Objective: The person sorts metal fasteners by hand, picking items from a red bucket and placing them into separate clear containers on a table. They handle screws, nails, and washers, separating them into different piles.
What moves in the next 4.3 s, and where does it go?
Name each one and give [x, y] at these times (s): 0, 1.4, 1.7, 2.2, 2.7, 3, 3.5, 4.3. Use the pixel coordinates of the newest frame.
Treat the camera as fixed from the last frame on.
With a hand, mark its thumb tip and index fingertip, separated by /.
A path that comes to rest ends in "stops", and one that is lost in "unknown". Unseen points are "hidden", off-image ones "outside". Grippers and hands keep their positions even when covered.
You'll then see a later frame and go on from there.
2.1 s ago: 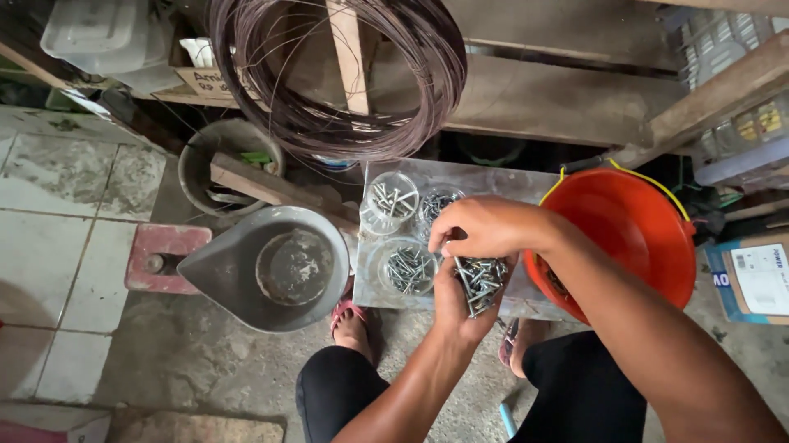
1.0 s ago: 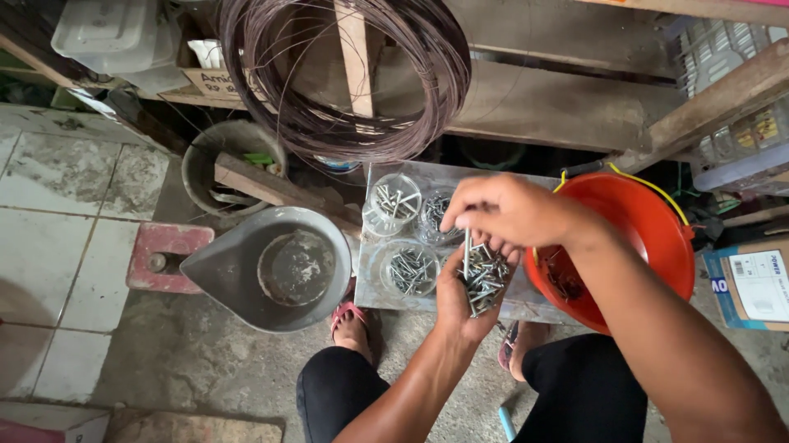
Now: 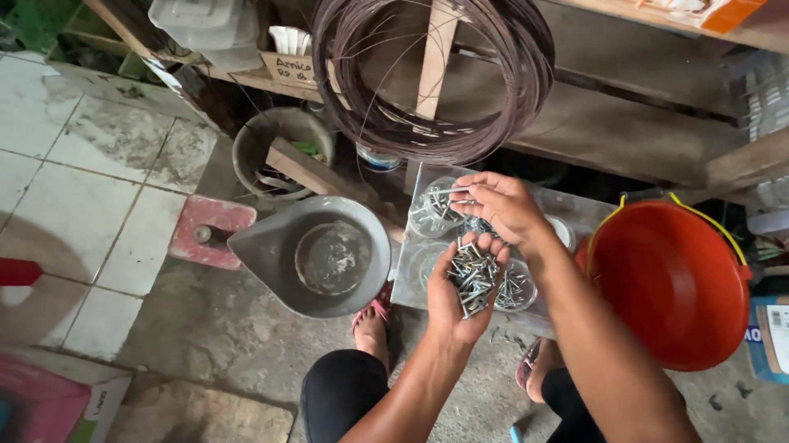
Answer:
handful of mixed metal fasteners: [473, 277] [475, 277] [477, 279] [469, 272] [452, 266] [453, 264] [453, 262] [449, 259]
long silver screw: [451, 190] [460, 202] [453, 206] hidden hidden hidden hidden hidden
left hand: [457, 241]/[474, 231] [458, 244]/[475, 236] [460, 244]/[478, 235] [455, 236]/[470, 225] [436, 227]/[451, 215] stops
right hand: [470, 188]/[459, 181] [472, 175]/[473, 171] [460, 174]/[465, 169] [476, 169]/[477, 163] [656, 303]/[654, 286] [626, 296]/[627, 278] [673, 283]/[667, 269] [537, 254]/[523, 248]

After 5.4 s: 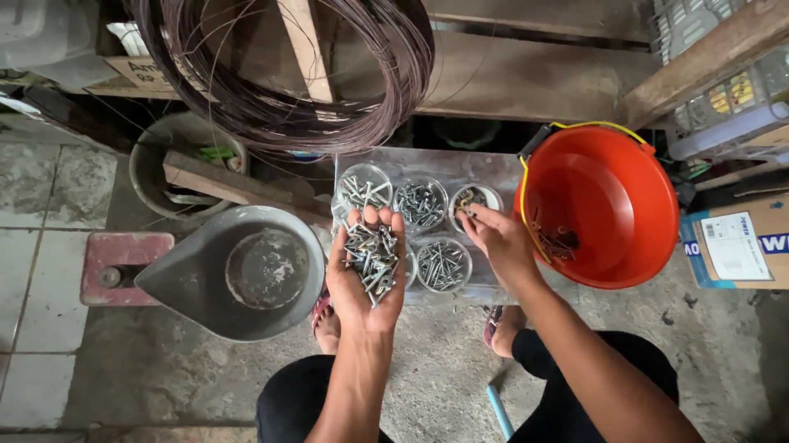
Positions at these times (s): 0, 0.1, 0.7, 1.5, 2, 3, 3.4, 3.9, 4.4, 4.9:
handful of mixed metal fasteners: [372, 257] [372, 257] [378, 255] [383, 255] [395, 256] [415, 256] [419, 256] [420, 255] [418, 255] [406, 255]
silver nail: hidden hidden hidden hidden hidden [427, 261] [444, 256] [452, 253] [458, 250] hidden
left hand: [344, 224]/[357, 209] [345, 223]/[358, 208] [351, 221]/[363, 205] [358, 221]/[370, 205] [369, 220]/[383, 206] [397, 222]/[413, 207] [399, 223]/[415, 209] [398, 225]/[413, 211] [395, 220]/[410, 206] [381, 221]/[395, 206]
right hand: [479, 228]/[471, 206] [476, 230]/[475, 203] [476, 238]/[483, 208] [440, 300]/[431, 302] [442, 274]/[441, 249] [435, 262]/[432, 253] [452, 254]/[448, 249] [467, 246]/[460, 243] [477, 240]/[472, 235] [462, 256]/[459, 246]

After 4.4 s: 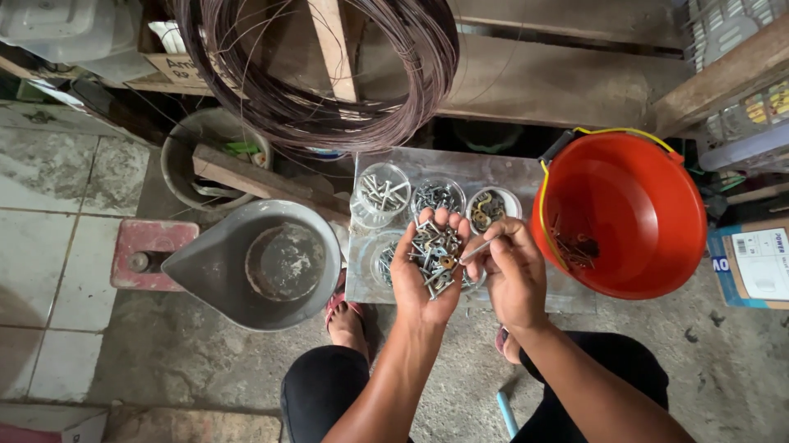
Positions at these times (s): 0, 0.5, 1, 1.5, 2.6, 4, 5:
right hand: [495, 242]/[491, 237] [479, 258]/[476, 248] [471, 247]/[467, 242] [440, 255]/[444, 249] [448, 264]/[440, 258] [444, 283]/[433, 280] [465, 268]/[460, 267]

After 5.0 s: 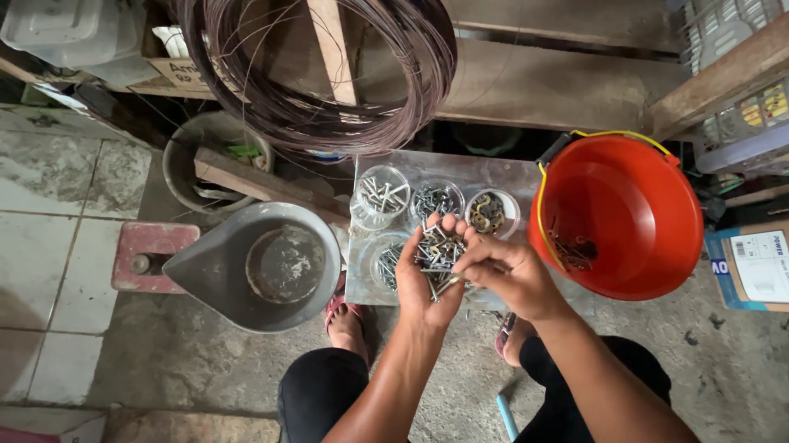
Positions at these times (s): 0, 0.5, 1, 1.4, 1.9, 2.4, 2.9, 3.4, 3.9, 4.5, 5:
handful of mixed metal fasteners: [438, 256] [421, 250] [410, 250] [412, 252] [421, 255] [428, 256] [442, 260] [439, 252] [441, 255] [441, 260] [415, 247]
few rusty washers: hidden [495, 231] [495, 225] [493, 214] hidden hidden hidden hidden hidden hidden hidden
small bunch of silver nails: hidden hidden hidden hidden hidden hidden [465, 249] hidden hidden [467, 257] [499, 245]
left hand: [423, 225]/[438, 211] [399, 217]/[412, 204] [388, 217]/[402, 205] [389, 218]/[403, 205] [400, 222]/[417, 209] [422, 230]/[438, 219] [423, 229]/[439, 217] [422, 227]/[438, 216] [424, 230]/[440, 217] [426, 231]/[439, 217] [393, 218]/[406, 205]
right hand: [464, 269]/[459, 267] [506, 221]/[495, 213] [507, 213]/[500, 206] [514, 210]/[508, 206] [461, 256]/[456, 237] [436, 268]/[427, 250] [483, 238]/[478, 235] [448, 290]/[428, 288] [444, 296]/[430, 294] [475, 255]/[471, 249] [507, 237]/[496, 235]

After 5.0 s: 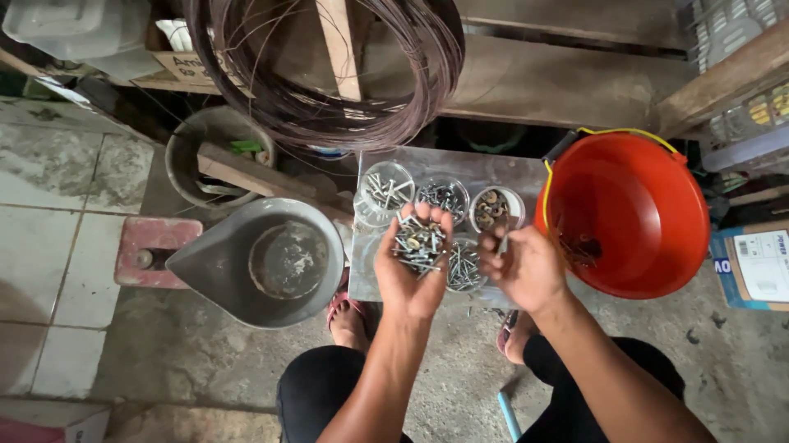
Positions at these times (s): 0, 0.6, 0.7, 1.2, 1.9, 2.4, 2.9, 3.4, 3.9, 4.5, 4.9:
handful of mixed metal fasteners: [419, 244] [405, 242] [404, 243] [402, 242] [397, 244] [392, 245] [424, 249] [421, 245] [418, 246] [424, 249] [425, 248]
small bunch of silver nails: [503, 242] [475, 257] [471, 258] hidden hidden hidden hidden hidden hidden hidden hidden
silver nail: hidden hidden hidden hidden hidden hidden [429, 268] [475, 249] hidden hidden hidden
left hand: [397, 215]/[410, 202] [383, 215]/[395, 201] [382, 215]/[396, 201] [380, 214]/[394, 200] [373, 218]/[384, 203] [367, 217]/[380, 202] [402, 220]/[418, 208] [399, 219]/[414, 205] [395, 217]/[409, 204] [401, 221]/[418, 207] [403, 221]/[419, 207]
right hand: [511, 234]/[500, 232] [495, 229]/[462, 236] [490, 229]/[459, 233] [466, 257]/[461, 235] [460, 266]/[448, 269] [466, 246]/[464, 241] [443, 276]/[443, 264] [501, 244]/[496, 240] [459, 258]/[457, 251] [449, 267]/[451, 262] [449, 268]/[448, 261]

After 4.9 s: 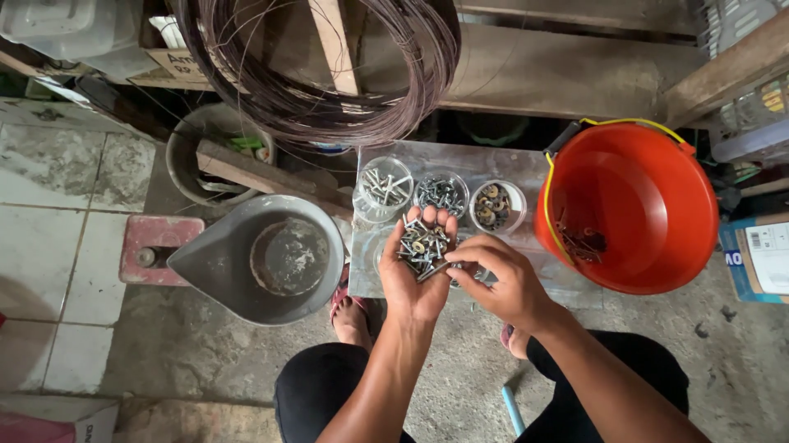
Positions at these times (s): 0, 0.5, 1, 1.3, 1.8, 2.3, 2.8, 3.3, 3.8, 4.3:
handful of mixed metal fasteners: [424, 245] [421, 244] [416, 242] [423, 244] [422, 244] [424, 244] [427, 246] [431, 246] [424, 243] [407, 241]
silver nail: [434, 271] [472, 253] hidden hidden hidden hidden hidden hidden hidden hidden
short silver screw: hidden hidden hidden hidden hidden hidden [453, 249] [463, 246] [474, 247] [456, 200]
left hand: [402, 217]/[418, 203] [399, 219]/[414, 204] [395, 215]/[409, 201] [400, 217]/[416, 203] [400, 217]/[415, 203] [402, 217]/[418, 204] [409, 220]/[424, 207] [410, 219]/[427, 206] [402, 217]/[417, 203] [383, 213]/[398, 200]
right hand: [448, 266]/[446, 259] [488, 246]/[480, 241] [472, 267]/[467, 260] [450, 267]/[451, 255] [474, 246]/[469, 245] [482, 232]/[479, 235] [452, 251]/[451, 239] [471, 244]/[469, 234] [472, 245]/[471, 236] [454, 206]/[460, 189]

